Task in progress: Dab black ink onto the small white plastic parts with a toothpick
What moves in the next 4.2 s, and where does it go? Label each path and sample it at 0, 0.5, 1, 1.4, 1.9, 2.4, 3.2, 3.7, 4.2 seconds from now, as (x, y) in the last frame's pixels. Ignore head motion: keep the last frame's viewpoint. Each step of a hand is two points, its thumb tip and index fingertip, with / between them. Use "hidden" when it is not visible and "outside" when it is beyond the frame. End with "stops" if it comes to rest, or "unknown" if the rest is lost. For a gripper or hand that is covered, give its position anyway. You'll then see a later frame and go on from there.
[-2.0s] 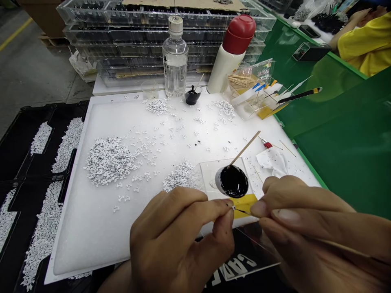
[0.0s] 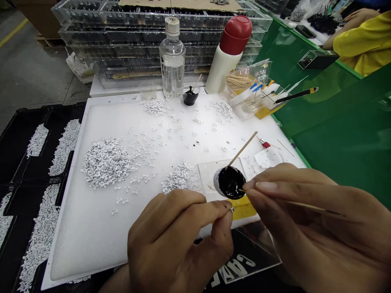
thin ink-tipped wooden pick: (294, 203) (295, 204) (308, 239) (306, 239) (305, 239) (308, 215) (298, 205) (306, 238) (306, 240)
left hand: (212, 201)/(222, 211) (209, 201)/(222, 211) (212, 203)/(222, 211) (214, 201)/(222, 209) (214, 200)/(227, 208) (212, 202)/(223, 213) (228, 205)/(228, 208) (215, 202)/(223, 210) (218, 204)/(225, 211)
right hand: (244, 189)/(255, 192) (244, 190)/(253, 194) (239, 227)/(251, 218) (249, 218)/(257, 226) (250, 239)/(247, 220) (244, 218)/(275, 204) (248, 197)/(255, 194) (239, 229)/(251, 210) (242, 231)/(275, 218)

